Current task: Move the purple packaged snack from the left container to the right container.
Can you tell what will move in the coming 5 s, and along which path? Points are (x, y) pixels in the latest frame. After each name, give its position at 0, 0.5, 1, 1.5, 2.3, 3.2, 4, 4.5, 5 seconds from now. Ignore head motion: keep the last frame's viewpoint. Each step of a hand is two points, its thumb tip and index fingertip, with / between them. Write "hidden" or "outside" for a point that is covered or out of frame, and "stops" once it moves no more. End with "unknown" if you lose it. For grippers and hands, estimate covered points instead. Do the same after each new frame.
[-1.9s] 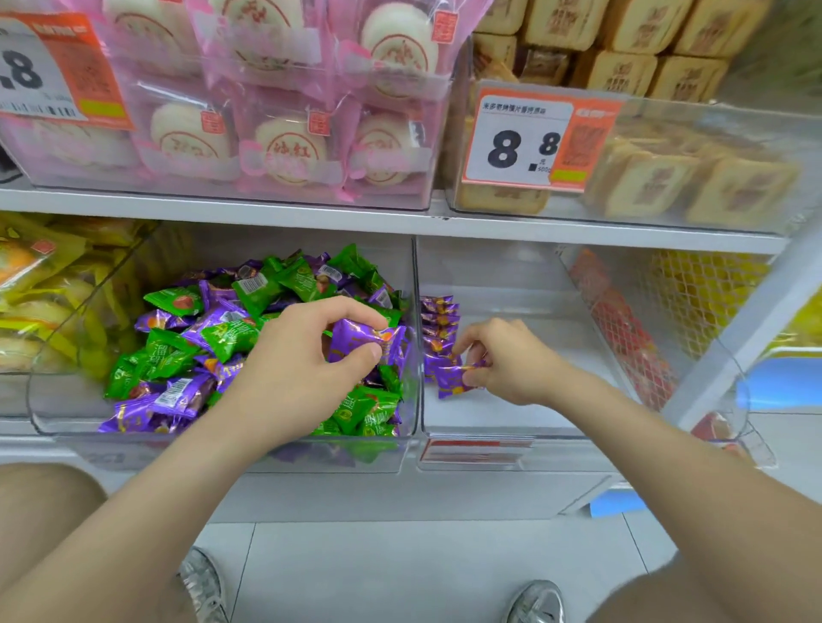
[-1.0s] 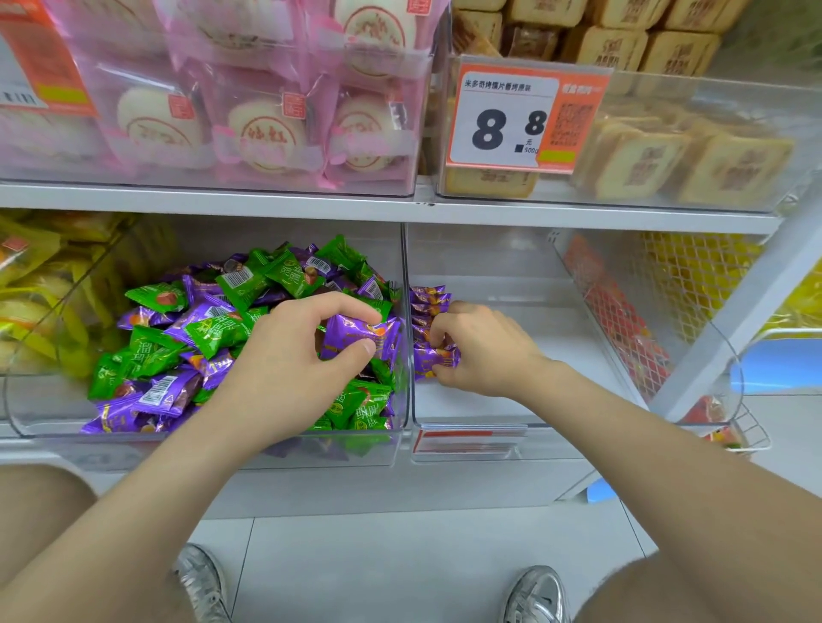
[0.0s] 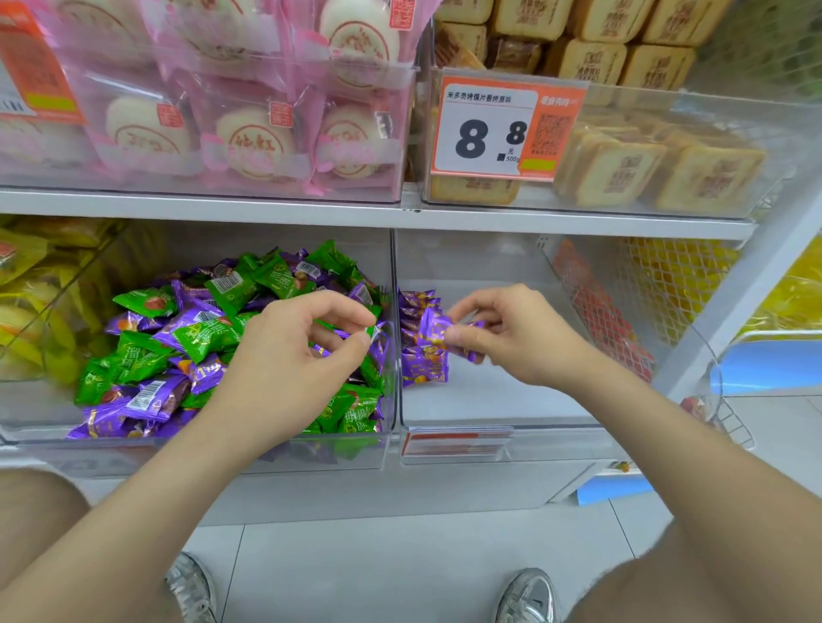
purple wrapped candy: (450, 333) (423, 377) (423, 375) (425, 374) hidden hidden (419, 378) stops
purple wrapped candy: hidden hidden hidden hidden (305, 356) (344, 319) (428, 391) (421, 392) (426, 413)
purple wrapped candy: hidden hidden hidden hidden (223, 373) (303, 341) (360, 317) (370, 327) (398, 337)
left hand: (363, 339)/(374, 328) (369, 338)/(383, 312) (372, 342)/(387, 321) (366, 340)/(382, 331) (259, 422)/(232, 349) (343, 322)/(339, 324) (359, 317)/(368, 296) (368, 328)/(375, 309) (393, 352)/(398, 310)
right hand: (446, 335)/(453, 330) (428, 385)/(425, 352) (430, 385)/(428, 350) (423, 381)/(426, 343) (321, 365)/(331, 346) (362, 338)/(363, 311) (440, 400)/(440, 381) (423, 403)/(429, 375) (434, 294)/(414, 328)

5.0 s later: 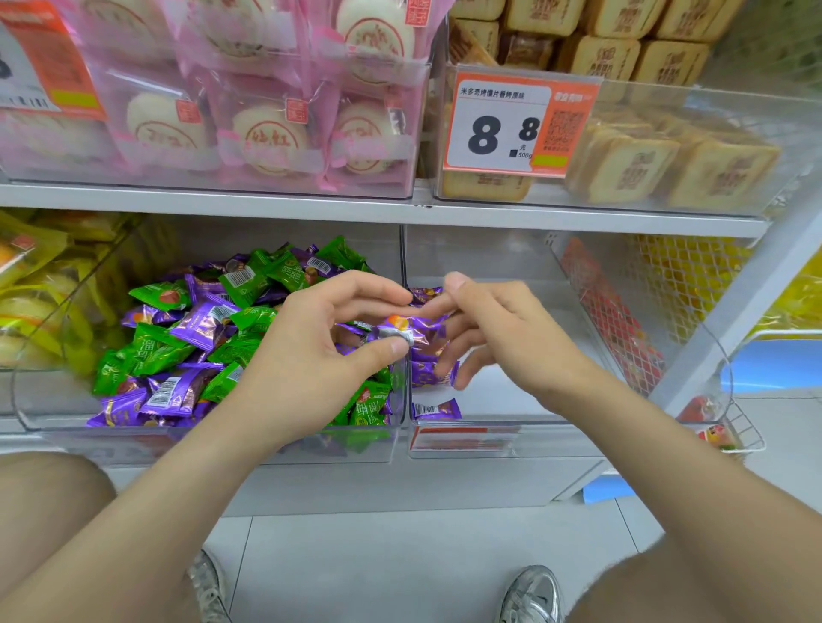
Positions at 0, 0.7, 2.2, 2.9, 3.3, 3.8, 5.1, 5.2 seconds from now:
purple wrapped candy: (408, 331) (436, 384) stops
left hand: (404, 346)/(409, 305) (396, 350)/(406, 333) (393, 352)/(404, 335) (394, 354)/(405, 336) (394, 352)/(405, 336) (392, 351)/(405, 335) (383, 363)/(396, 359) (386, 364)/(397, 361)
right hand: (445, 289)/(424, 323) (440, 388)/(434, 371) (460, 417)/(466, 397) (460, 402)/(452, 396) (444, 405)/(456, 401) (452, 397)/(457, 396) (464, 416)/(471, 418) (466, 415)/(469, 415)

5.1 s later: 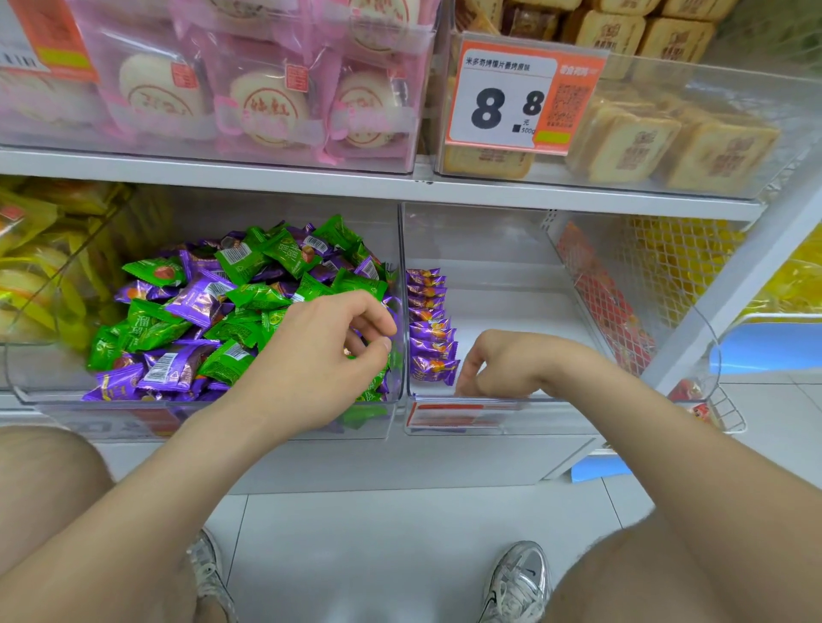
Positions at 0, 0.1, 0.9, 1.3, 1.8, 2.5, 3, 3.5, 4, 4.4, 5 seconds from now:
left hand: (382, 340)/(395, 336) (385, 341)/(396, 338) (389, 341)/(400, 341) (392, 337)/(400, 338) (390, 339)/(399, 339) (391, 339)/(400, 339) (391, 339)/(400, 339) (393, 339)/(401, 338) (391, 339)/(400, 341) (388, 338)/(399, 337) (290, 332)/(277, 313)
right hand: (460, 395)/(466, 397) (462, 393)/(465, 394) (474, 394)/(471, 379) (471, 366)/(473, 372) (447, 388)/(464, 378) (448, 388)/(444, 368) (441, 382)/(446, 365) (449, 374)/(453, 368) (456, 373)/(455, 375) (454, 373)/(447, 364) (422, 311)/(405, 323)

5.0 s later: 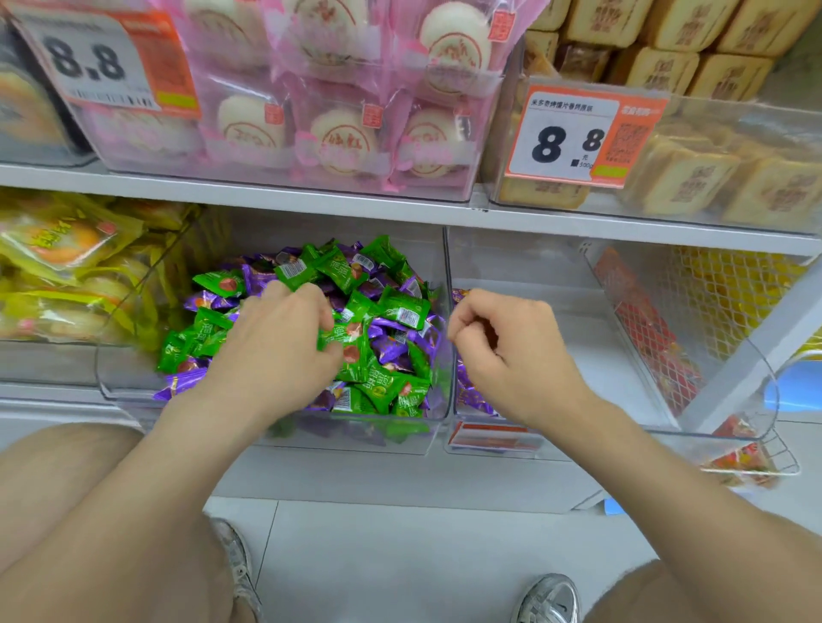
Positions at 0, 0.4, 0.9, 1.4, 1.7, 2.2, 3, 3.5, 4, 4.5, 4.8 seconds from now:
purple wrapped candy: hidden hidden (363, 326) (397, 311) (520, 311) (490, 379) stops
purple wrapped candy: hidden hidden hidden (270, 301) (426, 330) (461, 308) (473, 317) stops
left hand: (341, 345)/(330, 327) (302, 401)/(285, 340) (281, 405)/(261, 345) (286, 303)/(287, 306) (429, 326)/(437, 323) (456, 297)/(466, 297) (477, 308)/(481, 307) stops
right hand: (471, 332)/(454, 343) (418, 336)/(405, 326) (421, 343)/(385, 321) (412, 339)/(397, 301) (500, 309)/(499, 317) (488, 397)/(480, 386) (498, 418)/(503, 394) (497, 410)/(493, 400) (500, 420)/(494, 405) (499, 416)/(494, 416) (499, 414)/(495, 419)

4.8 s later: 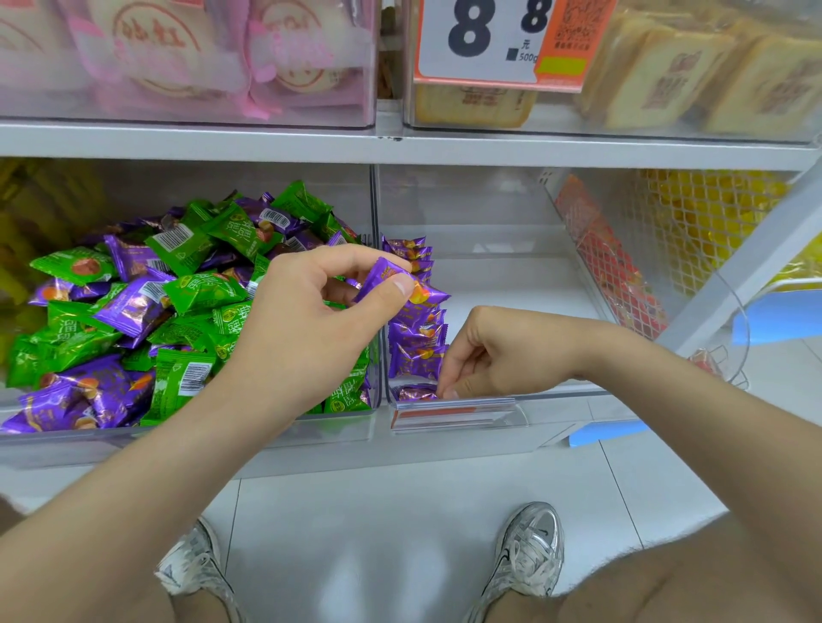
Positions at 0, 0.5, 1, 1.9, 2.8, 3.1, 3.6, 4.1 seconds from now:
purple wrapped candy: (406, 288) (433, 301) (422, 371) stops
left hand: (403, 279)/(408, 275) (425, 293)/(421, 298) (387, 290)/(395, 280) (384, 295)/(401, 292) (382, 293)/(395, 282) (381, 295)/(397, 283) (372, 305)/(384, 283) (356, 312)/(372, 303)
right hand: (449, 389)/(444, 394) (457, 312)/(436, 292) (435, 383)/(429, 359) (459, 382)/(419, 367) (454, 335)/(452, 296) (446, 338)/(431, 333) (449, 345)/(457, 361) (451, 356)/(442, 321)

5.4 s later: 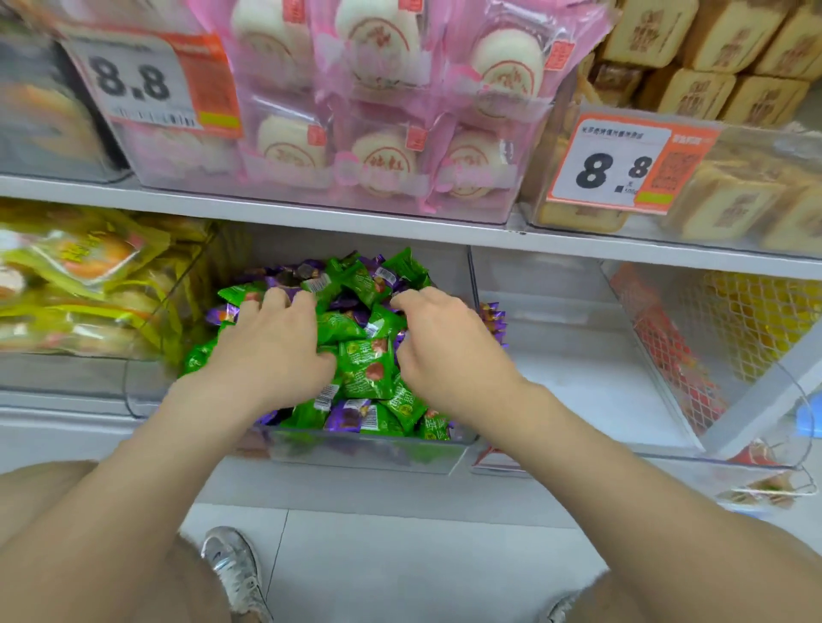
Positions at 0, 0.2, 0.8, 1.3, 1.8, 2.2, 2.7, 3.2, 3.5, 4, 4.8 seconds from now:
purple wrapped candy: hidden hidden (376, 311) (411, 307) (515, 324) (536, 324) (505, 313) (516, 309) stops
purple wrapped candy: hidden hidden hidden (325, 350) (420, 312) (462, 300) (470, 308) (476, 306) (510, 314) (544, 320) (519, 324)
purple wrapped candy: hidden hidden hidden hidden hidden hidden (441, 303) (444, 301) (473, 310) (477, 313) (482, 312)
left hand: (327, 353)/(307, 309) (312, 335)/(292, 308) (341, 303)/(343, 277) (336, 368)/(350, 336) (432, 292)/(428, 312) (463, 275)/(470, 283) (468, 280)/(470, 284) (473, 282)/(478, 286) (515, 304)/(501, 289) (489, 321)/(484, 296) (483, 317)/(489, 293)
right hand: (411, 337)/(397, 309) (389, 299)/(382, 258) (376, 322)/(367, 296) (410, 312)/(404, 287) (517, 322)/(504, 326) (531, 326)/(545, 312) (521, 317)/(525, 308) (542, 289)/(530, 295) (497, 345)/(516, 305) (549, 319)/(543, 316) (538, 303)/(529, 297)

